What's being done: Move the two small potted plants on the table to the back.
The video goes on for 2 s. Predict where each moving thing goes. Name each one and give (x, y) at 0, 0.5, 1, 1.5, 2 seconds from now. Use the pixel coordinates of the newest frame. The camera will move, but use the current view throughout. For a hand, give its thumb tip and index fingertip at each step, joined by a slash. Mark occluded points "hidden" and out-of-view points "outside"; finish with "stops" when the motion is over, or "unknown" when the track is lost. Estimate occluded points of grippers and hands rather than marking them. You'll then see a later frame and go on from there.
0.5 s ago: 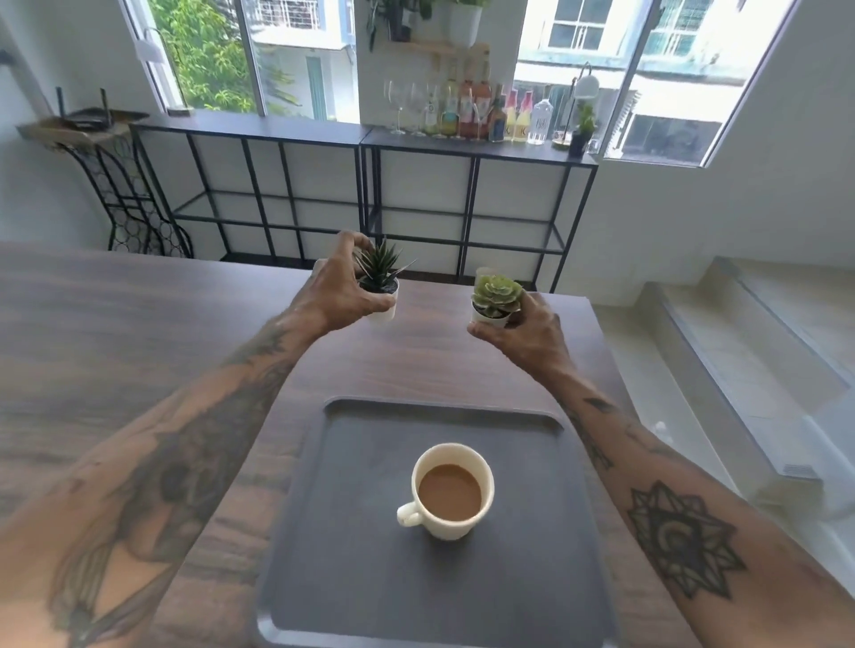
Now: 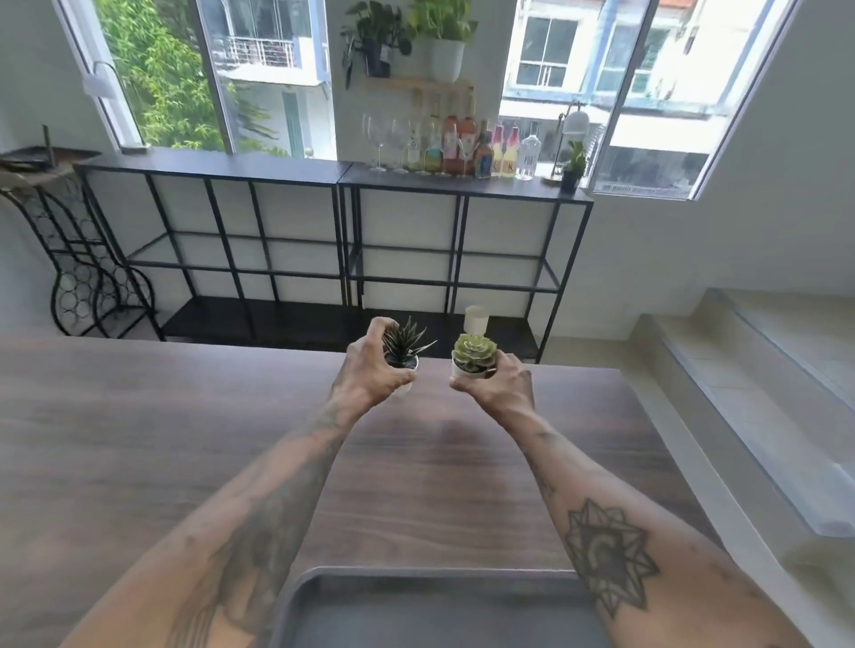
spiky dark green succulent in white pot: (403, 355) (409, 376) stops
light green rosette succulent in white pot: (473, 359) (466, 381) stops
left hand: (415, 375)/(399, 331) (403, 396)/(368, 351) outside outside outside
right hand: (452, 379)/(476, 362) (484, 423)/(508, 393) outside outside outside

